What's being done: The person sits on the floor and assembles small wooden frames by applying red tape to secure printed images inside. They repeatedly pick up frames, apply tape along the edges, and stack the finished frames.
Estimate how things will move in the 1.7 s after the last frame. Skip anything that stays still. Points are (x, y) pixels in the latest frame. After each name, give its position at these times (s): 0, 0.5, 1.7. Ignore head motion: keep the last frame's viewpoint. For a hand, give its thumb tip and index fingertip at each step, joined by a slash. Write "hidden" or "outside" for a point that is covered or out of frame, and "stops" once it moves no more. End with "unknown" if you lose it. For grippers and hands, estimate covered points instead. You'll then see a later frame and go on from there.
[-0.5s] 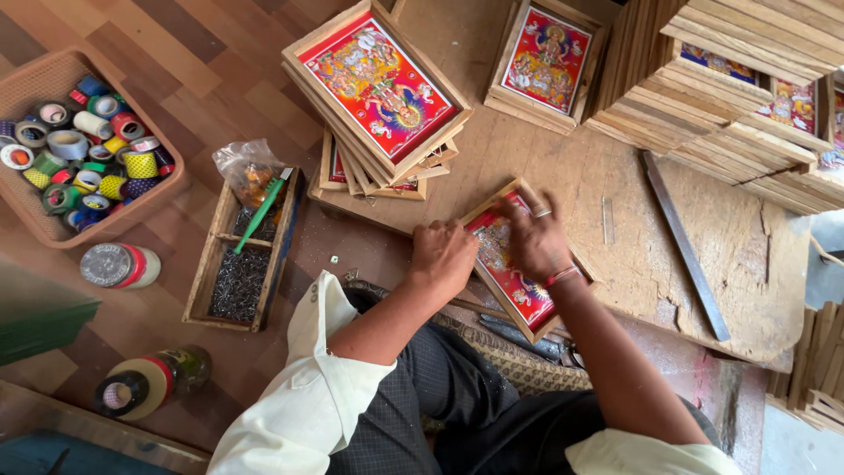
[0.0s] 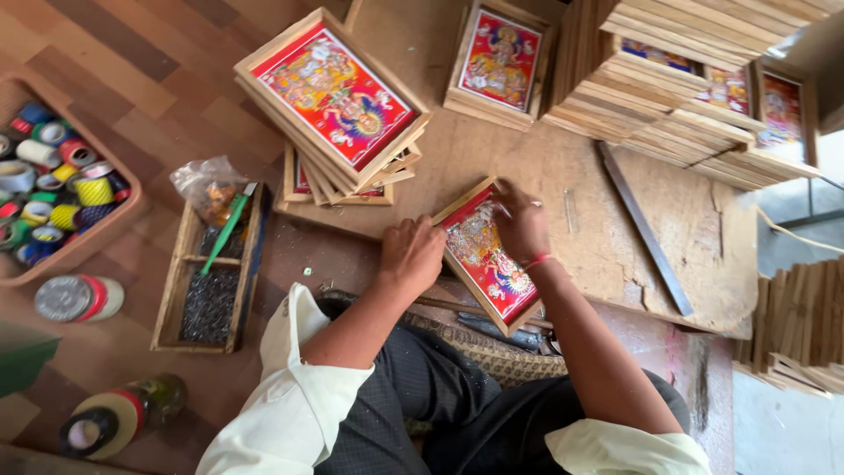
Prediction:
left hand: (429, 246)/(428, 247) (430, 232)/(436, 215) (424, 240)/(432, 231)
right hand: (504, 205)/(508, 177) (561, 208)/(564, 200) (530, 193)/(530, 183)

